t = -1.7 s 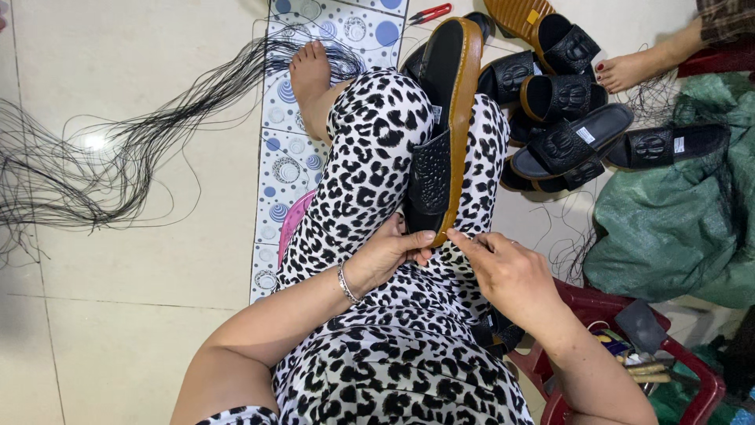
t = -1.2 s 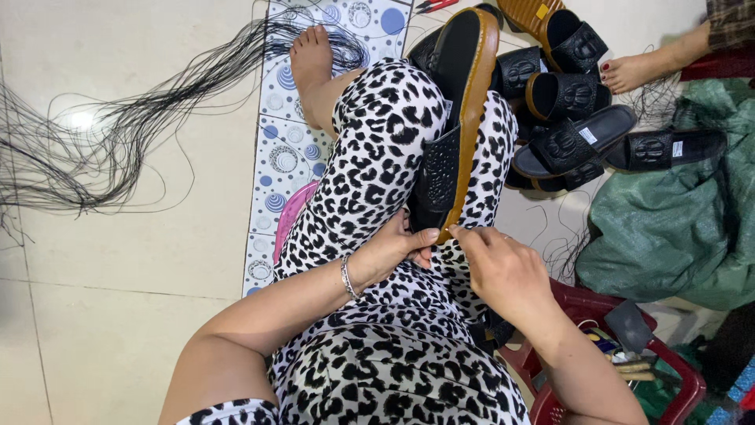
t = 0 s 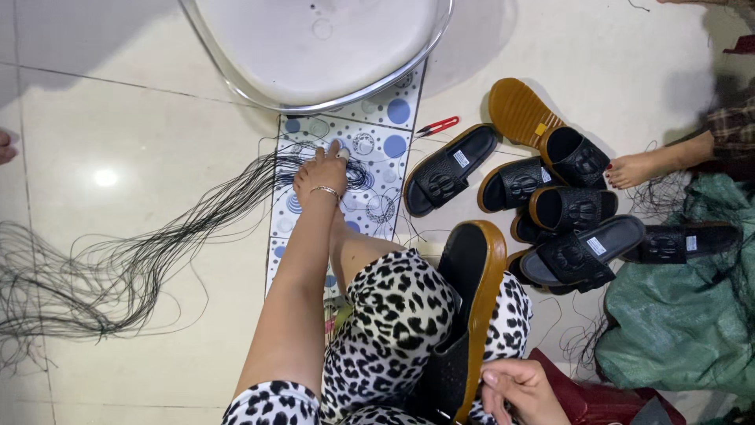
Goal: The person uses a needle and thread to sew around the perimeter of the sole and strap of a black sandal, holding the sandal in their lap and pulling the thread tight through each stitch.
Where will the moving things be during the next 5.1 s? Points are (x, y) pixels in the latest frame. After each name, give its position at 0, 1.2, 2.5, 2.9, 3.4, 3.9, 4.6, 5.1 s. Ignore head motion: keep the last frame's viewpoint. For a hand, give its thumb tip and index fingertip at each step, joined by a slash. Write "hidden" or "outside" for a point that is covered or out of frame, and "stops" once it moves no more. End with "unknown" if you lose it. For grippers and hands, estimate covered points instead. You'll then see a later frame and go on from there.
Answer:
black sandal with tan sole: (465, 321) (467, 424) (452, 312) (465, 356) (466, 368) (459, 353) (460, 353) (465, 370)
sewing awl with wooden handle: (486, 392) hidden (467, 367) (473, 422) outside outside (464, 422) outside
single strand of black thread: hidden hidden hidden outside outside (429, 406) (428, 403) outside
left hand: (333, 172)/(337, 149) outside (429, 373)/(415, 365) outside outside (438, 420)/(436, 402) (432, 421)/(431, 391) outside/(375, 424)
right hand: (488, 377)/(474, 376) outside (463, 385)/(461, 359) outside/(470, 414) outside/(473, 424) outside outside/(461, 412) outside

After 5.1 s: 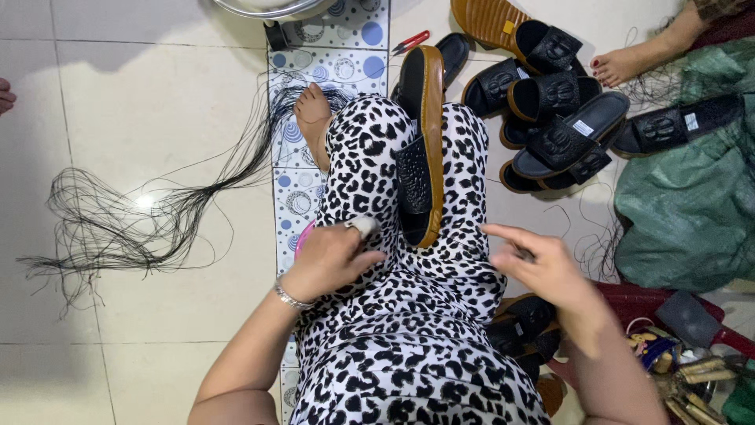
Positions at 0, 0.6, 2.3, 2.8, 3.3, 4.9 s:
sewing awl with wooden handle: (517, 250) (478, 283) hidden hidden (638, 240) (638, 246)
single strand of black thread: (454, 238) (258, 235) (420, 230) (297, 259) (297, 198) (238, 99)
left hand: (382, 253)/(363, 248) (107, 251)/(112, 248) (412, 245)/(399, 249) (173, 227)/(156, 220) (110, 184)/(111, 206) unknown
right hand: (493, 258)/(480, 233) (471, 277)/(450, 247) unknown

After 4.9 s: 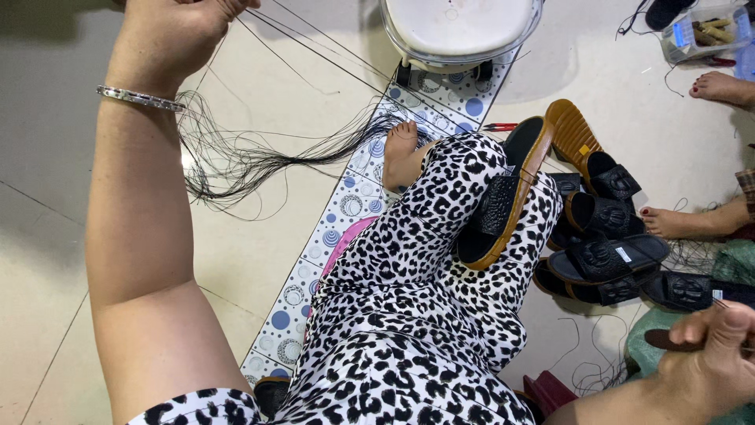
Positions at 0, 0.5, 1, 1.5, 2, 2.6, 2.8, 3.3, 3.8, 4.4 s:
black sandal with tan sole: (507, 195) (507, 195) (507, 195) (507, 195) (507, 195) (507, 195) (518, 193) (489, 237) (488, 230) (482, 228)
sewing awl with wooden handle: (675, 340) (680, 347) (688, 356) (499, 278) (523, 280) (515, 273) (516, 281) (520, 303) (499, 303) (480, 298)
single strand of black thread: (383, 92) (375, 96) (374, 95) (443, 226) (461, 245) (313, 209) hidden hidden hidden hidden
right hand: (740, 308)/(720, 323) (748, 333)/(733, 336) outside/(743, 324) (482, 269)/(462, 250) (500, 264)/(492, 265) (495, 260)/(535, 229) (471, 265)/(521, 230) (508, 317)/(516, 278) (505, 317)/(490, 294) (480, 302)/(479, 295)

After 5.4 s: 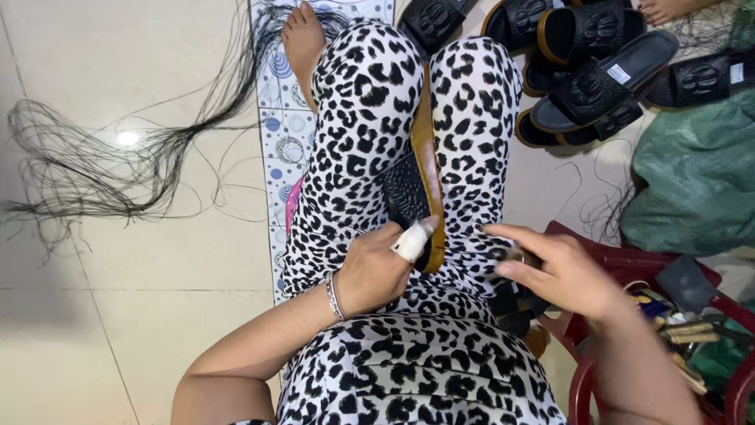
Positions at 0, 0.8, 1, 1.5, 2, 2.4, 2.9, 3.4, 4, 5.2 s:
black sandal with tan sole: (416, 177) (421, 178) (421, 178) (421, 178) (421, 178) (421, 178) (427, 163) (422, 179) stops
sewing awl with wooden handle: (519, 255) (496, 261) (492, 262) (478, 265) (505, 243) (468, 246) (457, 240) (450, 241) (474, 252) hidden
single strand of black thread: (462, 240) (498, 205) (528, 250) (419, 243) (453, 245) (305, 230) (349, 235) (416, 243) (433, 243) (530, 241)
left hand: (416, 247)/(427, 227) (382, 233)/(386, 216) (347, 259)/(342, 260) (252, 138)/(292, 140) (434, 279)/(426, 254) (191, 199)/(169, 193) (441, 256)/(438, 186) (408, 254)/(397, 262) (425, 254)/(418, 249) (356, 271)/(341, 281)
right hand: (502, 266)/(487, 237) (565, 214)/(557, 211) outside/(748, 218) (457, 261)/(448, 274) (471, 240)/(467, 237) (481, 261)/(455, 239) (472, 255)/(454, 234) (447, 253)/(453, 240) (488, 259)/(463, 242) (748, 200)/(744, 204)

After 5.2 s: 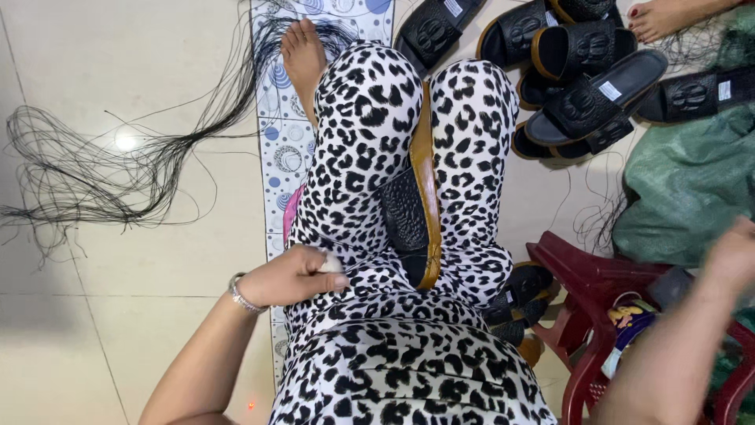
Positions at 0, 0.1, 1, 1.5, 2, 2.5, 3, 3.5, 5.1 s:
black sandal with tan sole: (415, 195) (415, 195) (415, 195) (415, 195) (415, 195) (415, 195) (419, 182) (414, 195) (420, 218)
sewing awl with wooden handle: hidden hidden (465, 274) (472, 263) (483, 248) (453, 253) (446, 249) (439, 249) hidden
single strand of black thread: (519, 250) (505, 237) (354, 214) (267, 185) (435, 258) (335, 250) (367, 255) (410, 262) (442, 223)
left hand: (345, 281)/(330, 291) (351, 273)/(357, 279) (310, 192)/(332, 212) (191, 131)/(217, 146) (408, 293)/(399, 277) (248, 200)/(201, 173) (429, 273)/(423, 201) (400, 293)/(387, 297) (399, 260)/(409, 242)
right hand: (731, 211)/(727, 214) (653, 197)/(657, 186) (455, 273)/(439, 268) (453, 243)/(451, 276) (450, 255)/(448, 222) (463, 266)/(443, 251) (458, 268)/(445, 250) (436, 261)/(440, 246) (498, 203)/(492, 196)

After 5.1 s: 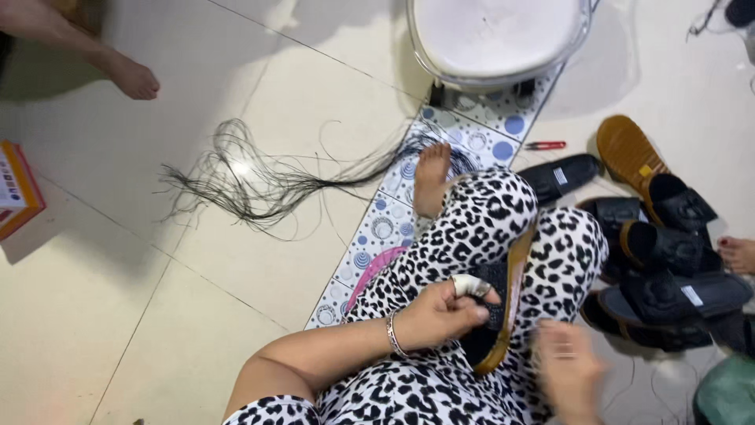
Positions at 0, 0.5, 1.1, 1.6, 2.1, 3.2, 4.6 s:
sewing awl with wooden handle: hidden hidden hidden (600, 354) (531, 334) (507, 325) (550, 375)
single strand of black thread: (513, 316) hidden hidden hidden (448, 302) (476, 322) (510, 353)
left hand: (483, 313)/(494, 305) (438, 311)/(441, 315) (379, 195)/(395, 215) (455, 317)/(463, 302) (396, 238)/(382, 211) (462, 346)/(454, 345) (448, 298)/(449, 275)

